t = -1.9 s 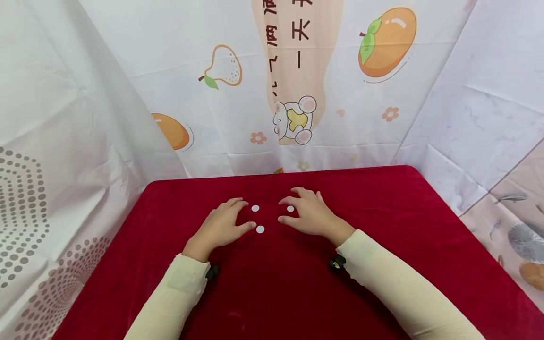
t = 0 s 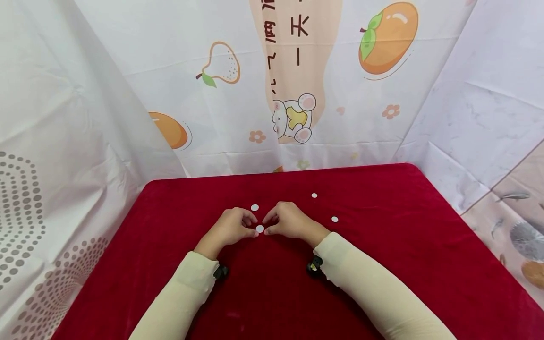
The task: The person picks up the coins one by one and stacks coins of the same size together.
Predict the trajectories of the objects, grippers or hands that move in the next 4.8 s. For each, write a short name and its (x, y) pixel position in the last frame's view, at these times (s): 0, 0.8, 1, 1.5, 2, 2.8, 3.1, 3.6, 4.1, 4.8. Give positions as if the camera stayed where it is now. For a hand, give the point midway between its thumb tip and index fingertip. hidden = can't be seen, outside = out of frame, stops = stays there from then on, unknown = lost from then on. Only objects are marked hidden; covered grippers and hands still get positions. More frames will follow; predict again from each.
large silver coin: (259, 229) (260, 229) (259, 229) (258, 230) (258, 229) (263, 229) (265, 229) (272, 230) (279, 232) (288, 237)
left hand: (255, 232) (254, 234) (254, 235) (254, 235) (254, 234) (259, 234) (262, 234) (269, 234) (276, 236) (285, 243)
right hand: (261, 231) (260, 231) (259, 230) (258, 231) (258, 231) (263, 232) (265, 232) (272, 233) (280, 235) (289, 241)

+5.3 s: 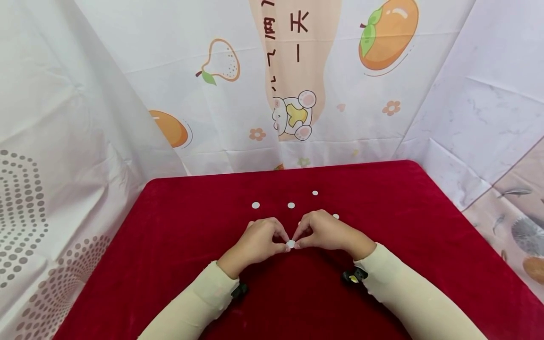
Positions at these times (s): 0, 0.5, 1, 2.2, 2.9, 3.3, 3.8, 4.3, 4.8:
left hand: (288, 249) (287, 254) (284, 258) (283, 259) (272, 246) (264, 227) (256, 193) stops

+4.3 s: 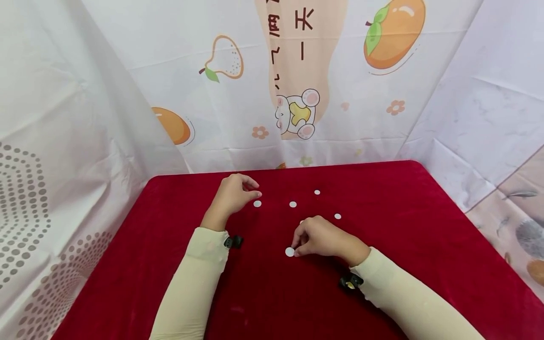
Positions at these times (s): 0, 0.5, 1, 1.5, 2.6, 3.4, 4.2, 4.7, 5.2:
left hand: (257, 192) (255, 194) (255, 200) (255, 202) (255, 205) (256, 207) (257, 208) (259, 206) (262, 207)

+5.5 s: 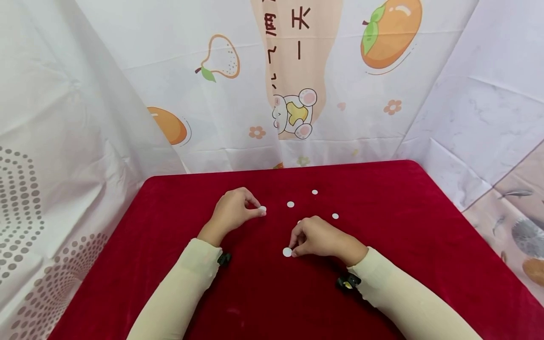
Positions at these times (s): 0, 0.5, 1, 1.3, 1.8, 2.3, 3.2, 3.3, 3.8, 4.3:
large silver coin: (263, 210) (270, 217) (275, 227) (278, 233) (283, 240) (284, 247) (286, 250) stops
left hand: (259, 213) (269, 222) (273, 232) (276, 238) (280, 244) (283, 252) (284, 256) stops

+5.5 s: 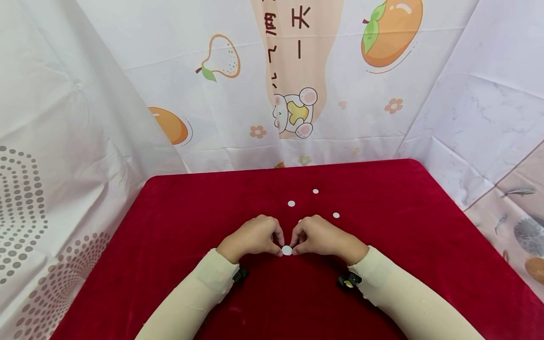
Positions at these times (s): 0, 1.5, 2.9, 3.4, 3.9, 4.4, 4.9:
right hand: (291, 254) (291, 254) (291, 254) (289, 252) (289, 249) (294, 237) (300, 226)

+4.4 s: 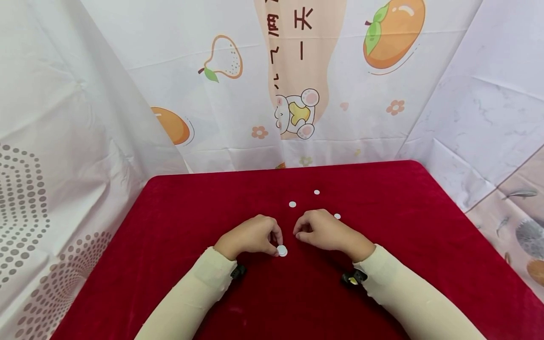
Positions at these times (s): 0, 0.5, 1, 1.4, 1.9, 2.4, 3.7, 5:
right hand: (295, 238) (301, 227) (305, 225) (301, 227) (301, 228) (301, 229) (303, 230) (302, 238)

